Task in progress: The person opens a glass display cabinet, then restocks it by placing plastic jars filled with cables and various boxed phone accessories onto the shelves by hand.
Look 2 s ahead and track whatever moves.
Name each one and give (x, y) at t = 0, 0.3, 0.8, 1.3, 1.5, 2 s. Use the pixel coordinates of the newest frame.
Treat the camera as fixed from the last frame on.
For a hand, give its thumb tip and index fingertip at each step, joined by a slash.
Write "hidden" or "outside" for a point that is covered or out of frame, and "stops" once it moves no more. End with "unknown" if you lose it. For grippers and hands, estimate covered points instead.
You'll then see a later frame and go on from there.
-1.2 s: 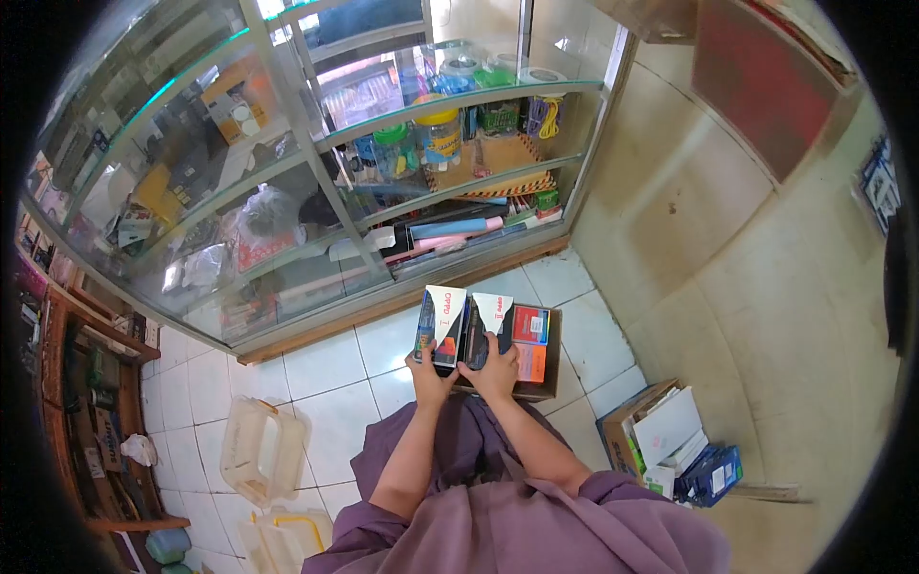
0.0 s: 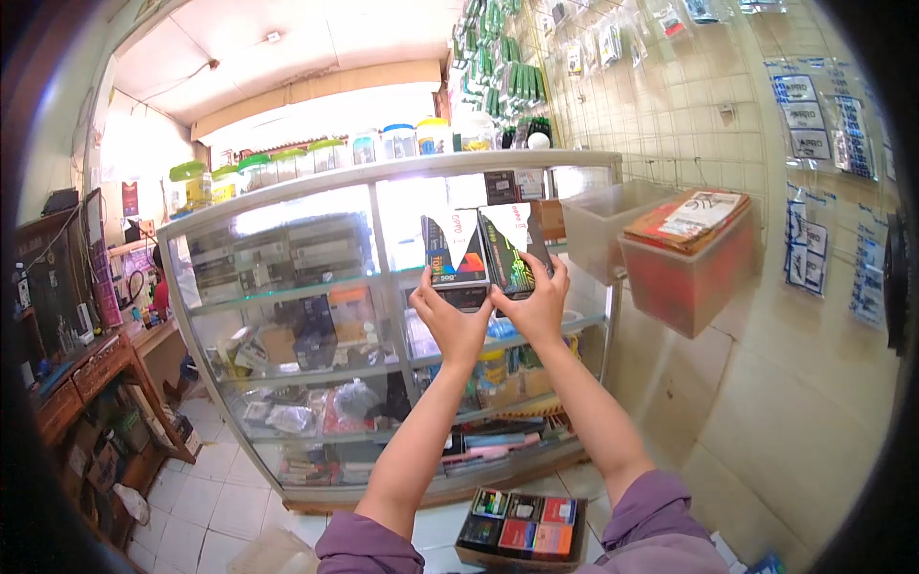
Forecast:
black and white box with colorful triangles: (454, 254) (442, 203) (440, 196) (437, 197) stops
black and white box with green print: (513, 248) (486, 197) (481, 190) (475, 190) stops
left hand: (489, 293)/(428, 268) (467, 228)/(418, 212) (459, 209)/(418, 192) (431, 201)/(414, 193) (426, 208)/(409, 195) (422, 210)/(410, 197)
right hand: (497, 291)/(526, 256) (475, 228)/(495, 201) (465, 197)/(497, 183) (476, 194)/(484, 172) (477, 215)/(473, 186) (471, 234)/(464, 198)

